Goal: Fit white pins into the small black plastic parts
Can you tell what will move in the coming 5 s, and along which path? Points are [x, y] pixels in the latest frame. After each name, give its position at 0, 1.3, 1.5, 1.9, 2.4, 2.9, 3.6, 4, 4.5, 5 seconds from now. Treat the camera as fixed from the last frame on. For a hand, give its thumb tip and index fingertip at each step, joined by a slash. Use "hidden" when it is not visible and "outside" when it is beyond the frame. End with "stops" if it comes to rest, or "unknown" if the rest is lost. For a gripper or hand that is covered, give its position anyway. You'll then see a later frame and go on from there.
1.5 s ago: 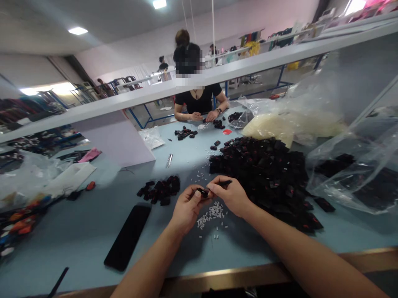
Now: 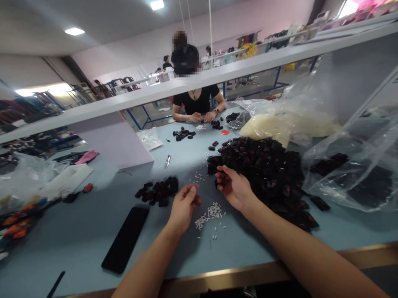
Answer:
thin black pen-like tool: [220, 171] [220, 177] [222, 184] [212, 200] [211, 200] [212, 199] [213, 200] [211, 196] [211, 202] [218, 188]
left hand: [196, 187]/[198, 189] [182, 191]/[185, 184] [186, 192]/[187, 183] [185, 193]/[187, 187] [186, 200]/[191, 198] [189, 204]/[189, 205] [188, 203]/[187, 204] [190, 199]/[190, 198] [203, 195]/[200, 201] [196, 194]/[200, 187]
right hand: [221, 168]/[219, 170] [217, 169]/[211, 178] [211, 177]/[211, 195] [201, 197]/[202, 203] [201, 196]/[203, 202] [201, 196]/[205, 203] [202, 195]/[205, 203] [204, 194]/[198, 192] [207, 199]/[201, 201] [205, 189]/[205, 190]

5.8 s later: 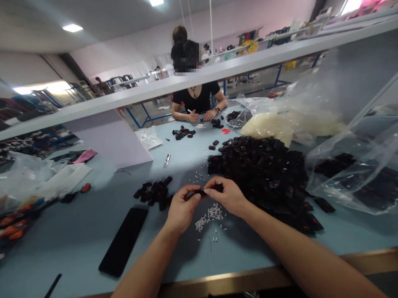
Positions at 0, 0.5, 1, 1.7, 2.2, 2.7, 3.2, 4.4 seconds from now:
small black plastic part: [198, 193] [197, 190] [200, 192] [203, 196] [202, 194] [202, 194] [191, 185] [194, 186]
thin black pen-like tool: [218, 188] [220, 184] [220, 186] [219, 188] [219, 187] [219, 188] [213, 206] [214, 197]
left hand: [201, 195]/[199, 188] [199, 192]/[197, 181] [201, 196]/[200, 185] [204, 200]/[204, 188] [202, 198]/[202, 186] [204, 198]/[203, 186] [194, 188]/[191, 179] [196, 190]/[193, 180]
right hand: [206, 189]/[205, 190] [207, 185]/[208, 188] [205, 190]/[205, 190] [205, 197]/[210, 195] [205, 192]/[207, 194] [206, 192]/[207, 195] [210, 211]/[207, 207] [211, 203]/[207, 205]

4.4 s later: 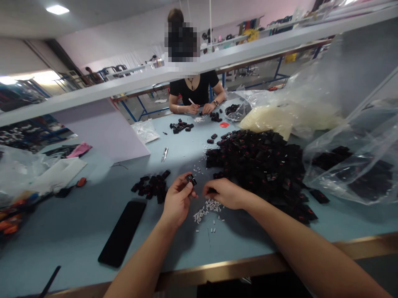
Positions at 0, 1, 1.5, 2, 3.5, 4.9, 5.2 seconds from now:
small black plastic part: [192, 180] [200, 186] stops
thin black pen-like tool: [211, 190] [218, 178] [217, 179] [217, 179] [217, 177] [219, 179] [223, 180]
left hand: [193, 184]/[191, 174] [201, 191]/[199, 179] [201, 191]/[199, 179] [202, 191]/[199, 179] [197, 188]/[194, 181] [198, 191]/[194, 185] [199, 187]/[194, 182]
right hand: [209, 196]/[204, 198] [204, 186]/[207, 185] [204, 184]/[207, 185] [203, 184]/[205, 185] [205, 179]/[209, 182] [216, 163]/[212, 176] [221, 160]/[214, 178]

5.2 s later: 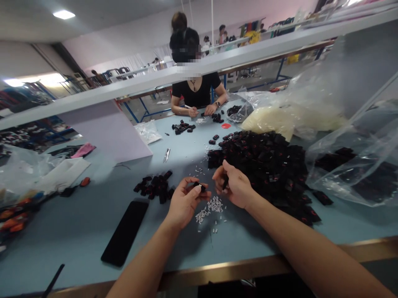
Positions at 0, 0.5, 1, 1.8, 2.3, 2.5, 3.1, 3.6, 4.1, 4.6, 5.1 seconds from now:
small black plastic part: [200, 188] [201, 187] [201, 188] [203, 189] [203, 188] [204, 189] [204, 189] [198, 186] [206, 171] hidden hidden
thin black pen-like tool: [225, 180] [222, 173] [221, 174] [220, 175] [222, 173] [221, 174] [220, 175] [216, 183] [221, 176] [223, 169] [225, 170]
left hand: [201, 187]/[196, 181] [202, 188]/[198, 183] [203, 189]/[200, 184] [203, 190]/[200, 185] [204, 190]/[201, 185] [204, 190]/[201, 187] [204, 191]/[202, 187] [199, 185]/[197, 183] [197, 182]/[197, 183] [192, 179]/[195, 183] [180, 189]/[179, 191]
right hand: [223, 160]/[216, 178] [211, 175]/[213, 178] [210, 176]/[213, 179] [207, 178]/[212, 181] [210, 175]/[214, 179] [209, 175]/[214, 180] [207, 177]/[213, 181] [203, 183]/[204, 185] [210, 174]/[212, 177] [215, 169]/[214, 169] [217, 163]/[213, 169]

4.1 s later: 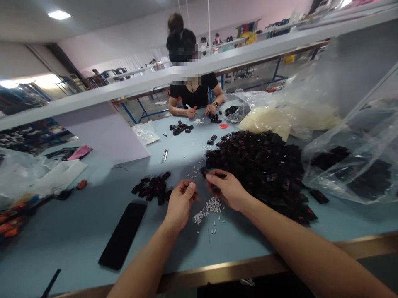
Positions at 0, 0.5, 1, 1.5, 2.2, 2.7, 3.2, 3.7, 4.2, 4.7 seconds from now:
small black plastic part: hidden hidden [178, 202] [182, 197] [186, 184] [186, 183] [191, 184] [197, 188] [199, 189] [200, 190]
thin black pen-like tool: [219, 176] [221, 170] [223, 170] [215, 183] [204, 208] [206, 205] [210, 183] [213, 180] [214, 183] [214, 184]
left hand: [195, 182]/[195, 183] [190, 180]/[193, 184] [179, 190]/[177, 192] [183, 200]/[183, 196] [194, 185]/[190, 185] [194, 183]/[191, 175] [192, 183]/[192, 176] [198, 189]/[195, 181] [202, 192]/[197, 186] [203, 193]/[198, 186]
right hand: [208, 174]/[210, 177] [212, 169]/[212, 169] [215, 164]/[211, 169] [205, 179]/[204, 190] [207, 208]/[205, 210] [207, 207]/[204, 205] [205, 186]/[201, 187] [203, 184]/[202, 185] [201, 188]/[203, 188] [203, 189]/[204, 190]

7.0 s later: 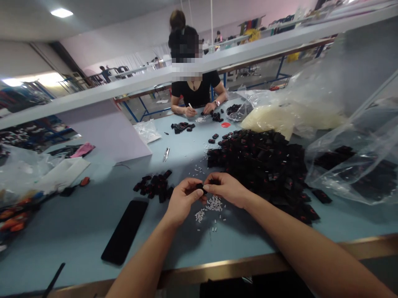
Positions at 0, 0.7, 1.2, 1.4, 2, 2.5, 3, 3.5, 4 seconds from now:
small black plastic part: [201, 190] [195, 184] [194, 184] [195, 184] [199, 187] [199, 188] [200, 189] stops
thin black pen-like tool: [215, 182] [205, 203] [208, 190] [213, 178] [216, 175] [217, 176] [215, 180] stops
tiny white pin: hidden hidden hidden hidden [205, 178] [204, 181] [203, 186] hidden hidden
left hand: [202, 189]/[200, 183] [197, 184]/[194, 179] [195, 183]/[193, 178] [197, 185]/[195, 179] [200, 188]/[198, 182] [201, 188]/[199, 183] [203, 189]/[199, 183] [204, 191]/[200, 184] [205, 192]/[203, 187]
right hand: [203, 187]/[206, 189] [206, 207]/[207, 204] [206, 194]/[203, 193] [208, 182]/[207, 184] [206, 180]/[206, 181] [206, 183]/[205, 180] [202, 185]/[204, 190] [203, 189]/[207, 190] [204, 192]/[207, 191]

